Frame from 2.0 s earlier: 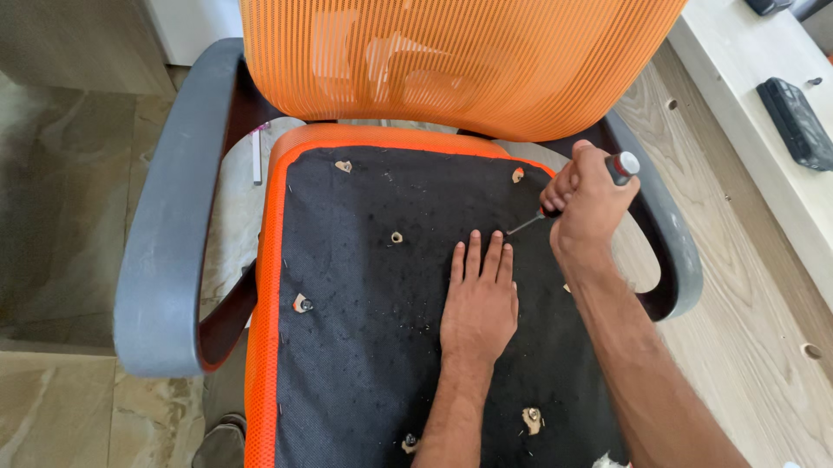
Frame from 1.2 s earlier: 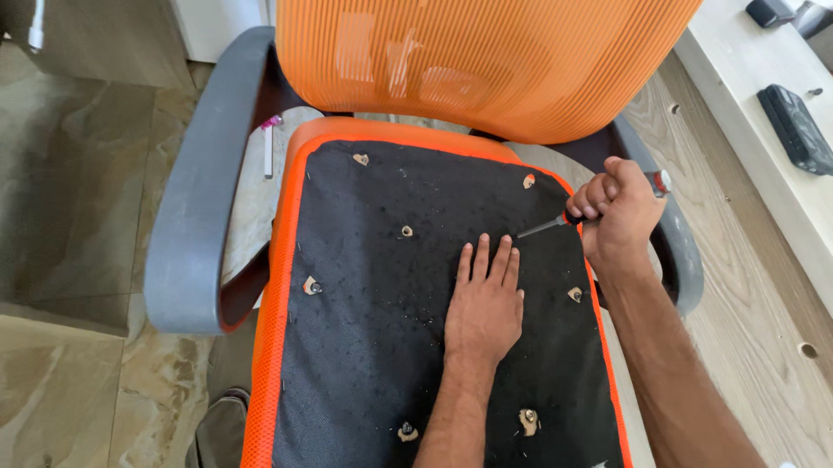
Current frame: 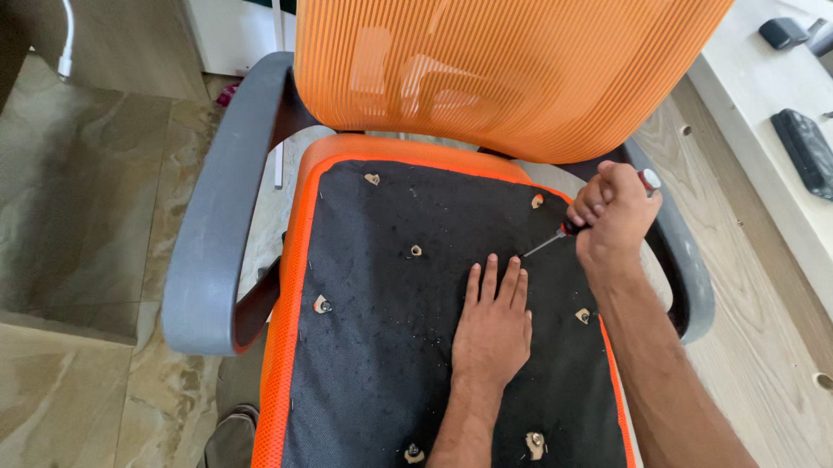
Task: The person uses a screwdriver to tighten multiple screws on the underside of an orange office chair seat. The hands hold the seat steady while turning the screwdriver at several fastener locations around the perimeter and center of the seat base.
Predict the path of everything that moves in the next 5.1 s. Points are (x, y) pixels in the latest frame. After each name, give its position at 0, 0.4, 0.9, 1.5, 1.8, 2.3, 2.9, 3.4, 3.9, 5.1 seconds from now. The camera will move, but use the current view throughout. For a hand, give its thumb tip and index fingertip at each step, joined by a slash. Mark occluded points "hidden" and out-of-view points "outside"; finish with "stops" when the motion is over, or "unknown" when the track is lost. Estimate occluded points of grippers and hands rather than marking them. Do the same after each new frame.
red and black screwdriver: (581, 221) (582, 236) (583, 230) (592, 263) (566, 296) (559, 284) (537, 353) (523, 359) (587, 355) (639, 345)
orange seat cushion with black underside: (449, 338) (449, 338) (449, 338) (449, 338) (449, 338) (449, 338) (449, 338) (449, 338) (452, 344) (460, 363)
small black screw: (523, 256) (522, 258) (518, 259) (523, 272) (504, 286) (476, 306) (483, 289) (465, 323) hidden hidden
left hand: (530, 315)/(520, 271) (529, 316)/(522, 272) (527, 318)/(520, 276) (470, 318)/(470, 315) (414, 245)/(407, 236) (417, 270)/(412, 262) (482, 291)/(481, 283) (460, 316)/(463, 320) (347, 299)/(294, 289) (317, 281)/(291, 285)
right hand: (608, 162)/(617, 194) (586, 201)/(600, 222) (615, 175)/(626, 213) (614, 213)/(625, 255) (588, 244)/(596, 285) (600, 228)/(600, 264) (490, 299)/(488, 283) (470, 334)/(469, 309) (537, 305)/(550, 303) (586, 302)/(600, 307)

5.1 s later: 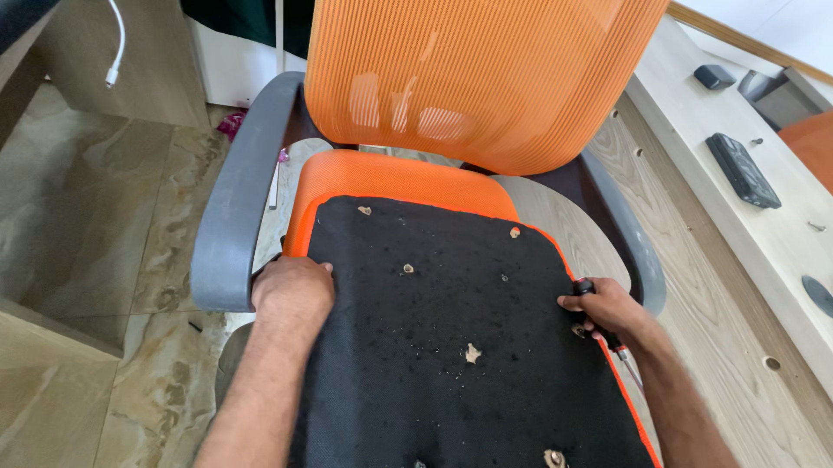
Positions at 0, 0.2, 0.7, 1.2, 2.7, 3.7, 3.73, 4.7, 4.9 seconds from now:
red and black screwdriver: (610, 337) (571, 294) (586, 288) (569, 268) (568, 269) (574, 273) (577, 270) (607, 202) (606, 201)
orange seat cushion with black underside: (452, 352) (446, 351) (436, 361) stops
left hand: (322, 277)/(297, 283) (336, 272)/(311, 248) (426, 306)/(400, 258) (427, 306)/(400, 259) stops
right hand: (563, 300)/(576, 305) (557, 296)/(566, 297) (554, 257)/(557, 256) (530, 236)/(532, 232) (524, 232)/(535, 229) (539, 235)/(555, 224) (546, 232)/(557, 223) (647, 171)/(659, 169) (643, 171)/(654, 170)

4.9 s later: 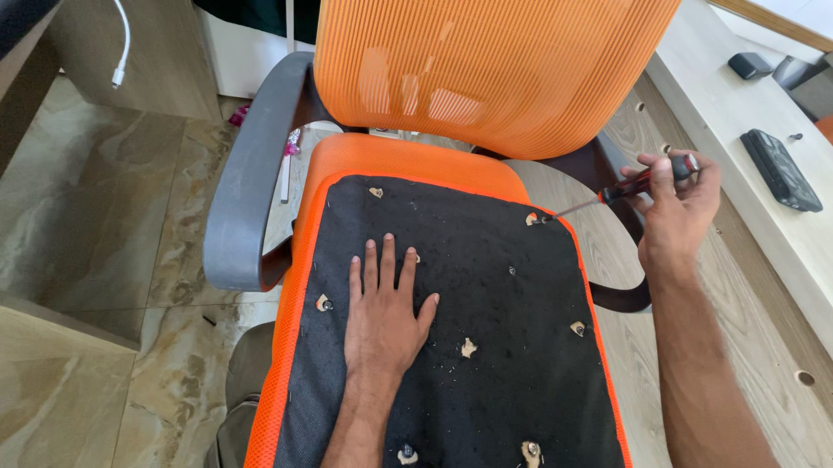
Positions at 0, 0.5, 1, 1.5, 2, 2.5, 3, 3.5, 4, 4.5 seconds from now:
red and black screwdriver: (622, 190) (621, 191) (623, 191) (613, 189) (600, 176) (597, 178) (606, 177) (613, 183) (606, 176) (598, 170)
right hand: (662, 159)/(673, 158) (663, 162)/(675, 161) (670, 161)/(682, 161) (639, 164)/(665, 155) (601, 172)/(637, 140) (596, 173)/(622, 144) (602, 178)/(624, 149) (607, 175)/(635, 160) (601, 168)/(631, 149) (595, 166)/(618, 145)

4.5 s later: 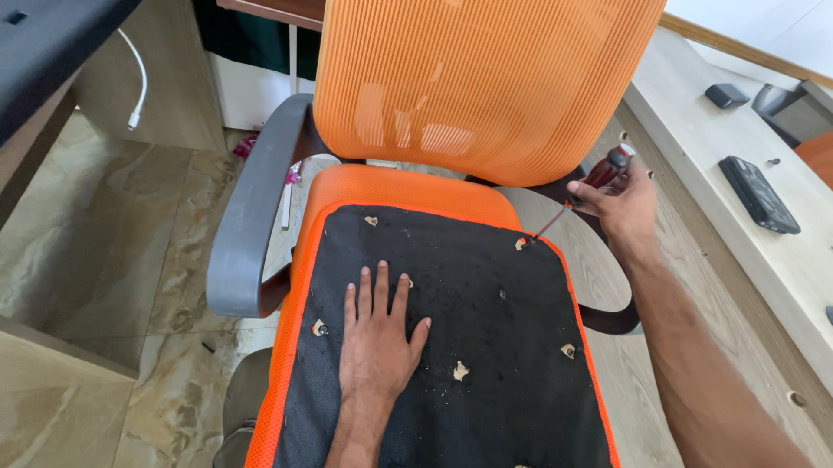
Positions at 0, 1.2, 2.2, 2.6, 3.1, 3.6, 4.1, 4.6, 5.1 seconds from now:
red and black screwdriver: (583, 191) (586, 200) (588, 197) (589, 198) (595, 201) (590, 198) (590, 205) stops
right hand: (579, 188)/(600, 167) (575, 199)/(583, 184) (585, 195)/(601, 176) (585, 195)/(596, 176) (588, 194)/(613, 181) (589, 198)/(602, 176) (584, 204)/(600, 190) stops

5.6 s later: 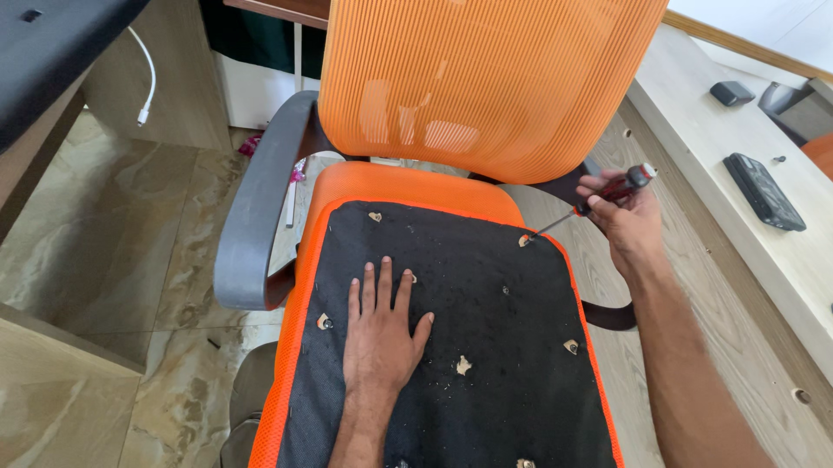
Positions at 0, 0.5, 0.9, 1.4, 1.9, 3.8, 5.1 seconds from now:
right hand: (590, 198)/(607, 176) (581, 199)/(598, 184) (583, 198)/(609, 188) (590, 197)/(605, 178) (587, 198)/(605, 193) (585, 206)/(591, 191) (574, 194)/(589, 179)

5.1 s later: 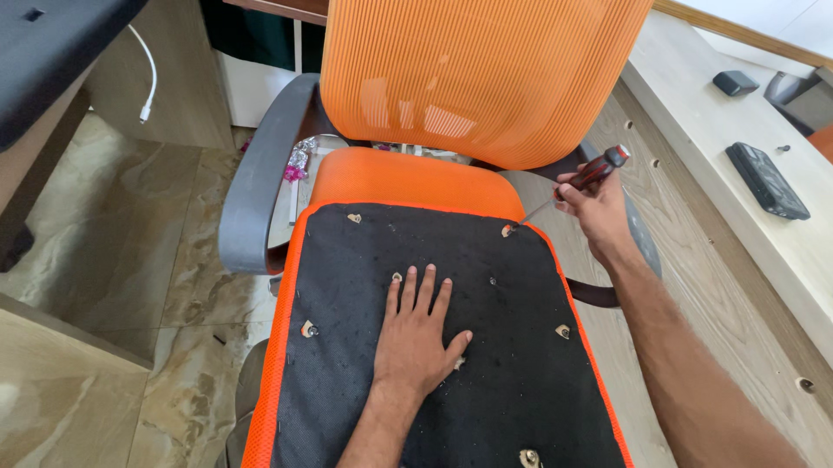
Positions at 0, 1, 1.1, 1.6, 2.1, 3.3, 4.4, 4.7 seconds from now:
left hand: (469, 334)/(444, 280) (469, 337)/(445, 283) (469, 337)/(446, 283) (469, 337)/(444, 284) (465, 352)/(460, 295) (447, 330)/(433, 290) (440, 323)/(435, 291) (438, 323)/(432, 293)

